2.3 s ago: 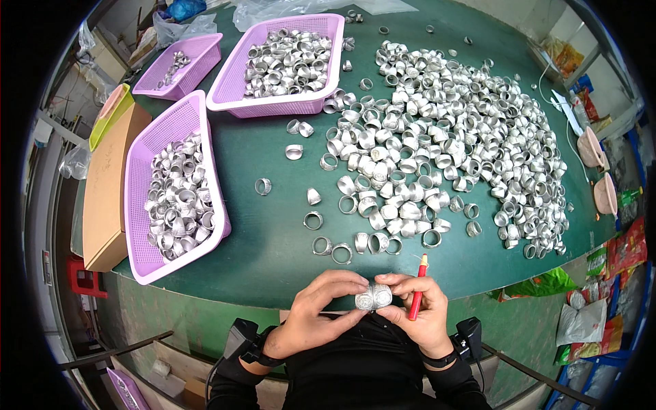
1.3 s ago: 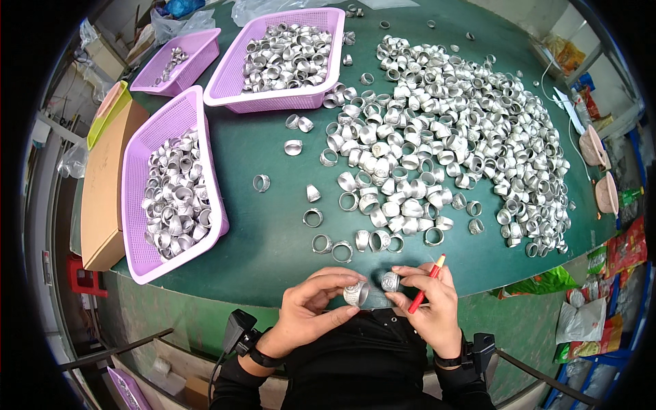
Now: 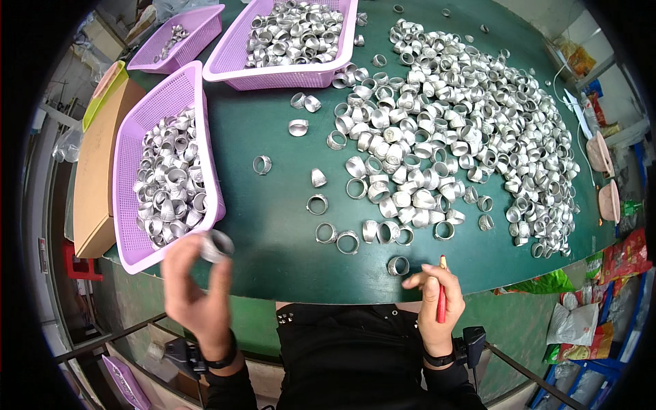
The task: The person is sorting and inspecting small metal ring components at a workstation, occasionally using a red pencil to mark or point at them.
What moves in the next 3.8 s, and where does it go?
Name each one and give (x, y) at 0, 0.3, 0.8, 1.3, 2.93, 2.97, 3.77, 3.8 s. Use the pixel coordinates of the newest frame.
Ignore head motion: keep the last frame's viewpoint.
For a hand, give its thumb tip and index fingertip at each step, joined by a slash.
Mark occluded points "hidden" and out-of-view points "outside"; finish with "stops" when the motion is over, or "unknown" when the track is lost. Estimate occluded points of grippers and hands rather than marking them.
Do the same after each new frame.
red pencil: (442, 291) (431, 279) (421, 294) (406, 296) (408, 279) (405, 276) (437, 281) (436, 279)
silver metal ring: (398, 265) (399, 269) (390, 306) (356, 281) hidden hidden hidden hidden
silver metal ring: (347, 242) (347, 242) (347, 242) (347, 242) (373, 266) (373, 266) (355, 294) (353, 291)
silver metal ring: (326, 233) (326, 233) (326, 233) (326, 233) (335, 248) (336, 248) (338, 255) (338, 255)
left hand: (222, 257)/(200, 240) (173, 211)/(156, 196) (385, 324)/(393, 289) (356, 293)/(357, 274) (335, 261)/(335, 242) (337, 260)/(337, 240) (356, 293)/(364, 280) (351, 290)/(361, 281)
right hand: (422, 279)/(422, 268) (399, 282)/(411, 261) (408, 288)/(392, 282) (380, 288)/(390, 281) (376, 281)/(395, 267) (371, 280)/(391, 263) (414, 288)/(406, 260) (427, 277)/(411, 256)

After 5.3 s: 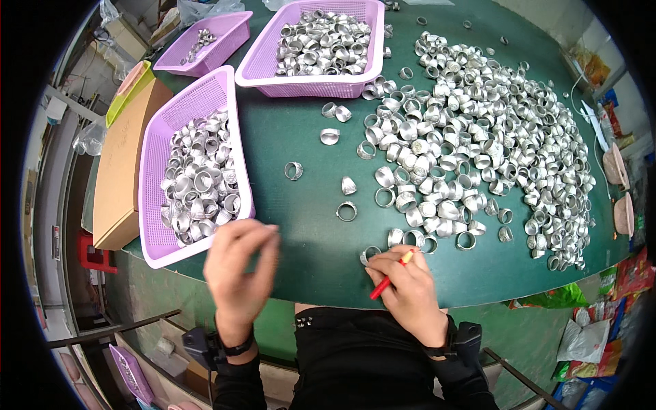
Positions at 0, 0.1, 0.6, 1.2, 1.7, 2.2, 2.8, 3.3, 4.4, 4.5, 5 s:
red pencil: (392, 275) (413, 281) (421, 286) (441, 299) (450, 295) (449, 301) (424, 297) (417, 307) (473, 286) (465, 279) (461, 234)
silver metal ring: (370, 256) (387, 268) (403, 279) (411, 291) (425, 284) (420, 296) (446, 263) stops
silver metal ring: (346, 211) (346, 211) (363, 261) (390, 295) (392, 292) (384, 296) (388, 302) (371, 289) hidden hidden hidden
left hand: (269, 239)/(266, 223) (334, 242)/(334, 219) (354, 274)/(368, 251) (387, 308)/(392, 285) (387, 307)/(392, 280) (388, 319)/(391, 283) (395, 319)/(389, 287) (375, 309)/(367, 280) (194, 200)/(174, 184) (290, 212)/(281, 180) (398, 235)/(396, 207)
right hand: (377, 276)/(372, 263) (387, 281)/(394, 271) (408, 294)/(402, 276) (402, 312)/(417, 287) (418, 308)/(433, 277) (406, 313)/(426, 287) (389, 305)/(400, 290) (397, 300)/(405, 296) (444, 279)/(452, 272) (435, 273)/(446, 264) (441, 238)/(449, 214)

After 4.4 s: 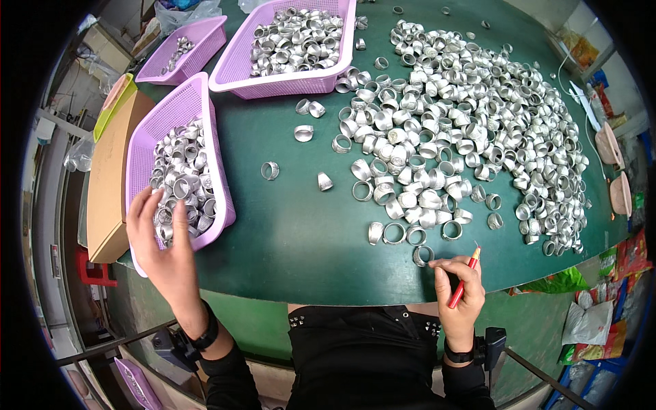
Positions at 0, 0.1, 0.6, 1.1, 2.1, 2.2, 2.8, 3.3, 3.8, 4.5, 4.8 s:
red pencil: (464, 278) (456, 271) (450, 225) (429, 261) (429, 256) (440, 258) (438, 280) (448, 285) (447, 287) (417, 260) (398, 263)
silver metal ring: (325, 181) (325, 181) hidden hidden (339, 272) (328, 265) (329, 262) stops
silver metal ring: (362, 191) (362, 191) (362, 191) (362, 191) (362, 191) (362, 191) (362, 191) (362, 191) (362, 191) (362, 191) (379, 253)
silver metal ring: (375, 233) (375, 233) (377, 245) (379, 256) (362, 277) (362, 277) (367, 287) (384, 296) (371, 290) (329, 313) (255, 260)
silver metal ring: (394, 233) (394, 233) (394, 233) (394, 233) (399, 265) (400, 256) (400, 280) (408, 292) (400, 289) (342, 341) (288, 265)
left hand: (182, 204)/(162, 190) (274, 211)/(263, 180) (385, 229)/(381, 201) (377, 269)/(379, 244) (349, 290)/(355, 260) (339, 283)/(341, 253) (369, 302)/(370, 274) (387, 320)/(386, 283) (382, 304)/(373, 274) (351, 324)/(359, 315) (302, 292)/(293, 254)
right hand: (434, 271)/(442, 264) (425, 265)/(434, 256) (429, 230)/(436, 205) (415, 269)/(406, 254) (410, 264)/(412, 250) (419, 268)/(417, 253) (396, 301)/(405, 276) (401, 316)/(426, 281) (392, 309)/(416, 281) (389, 265)/(391, 254) (397, 274)/(382, 262)

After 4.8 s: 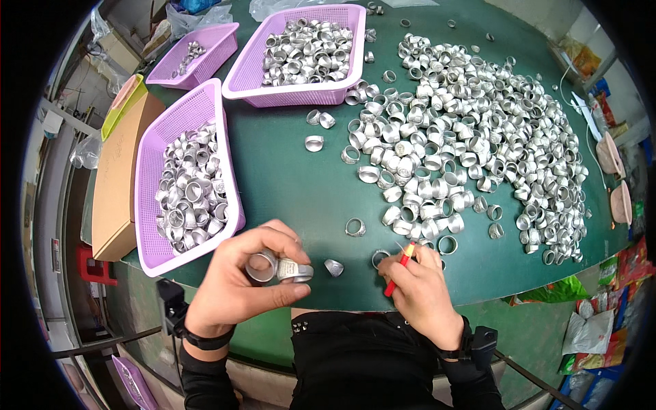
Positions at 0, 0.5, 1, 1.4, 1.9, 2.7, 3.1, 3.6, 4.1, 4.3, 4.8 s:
red pencil: (400, 271) (417, 273) (410, 273) (434, 296) (435, 296) (442, 291) (436, 294) (428, 300) (409, 305) (405, 307) (404, 312)
silver metal ring: (355, 228) (355, 228) (365, 287) (368, 296) (367, 304) (369, 301) (371, 302) (378, 304) (369, 298) stops
silver metal ring: (381, 260) (400, 266) (386, 273) (392, 291) (397, 304) (401, 297) (397, 267) stops
left hand: (307, 297)/(299, 260) (347, 213)/(349, 193) (362, 300)/(364, 278) (371, 309)/(369, 286) (371, 323)/(368, 289) (375, 318)/(374, 282) (366, 313)/(365, 295) (375, 320)/(379, 293) (365, 310)/(369, 291) stops
right hand: (398, 281)/(384, 269) (397, 285)/(401, 276) (383, 284)/(394, 269) (390, 309)/(407, 293) (398, 322)/(418, 297) (400, 318)/(418, 287) (388, 315)/(409, 294) (399, 303)/(400, 293) (387, 301)/(399, 299) (385, 300)/(396, 301) (385, 305)/(394, 306)

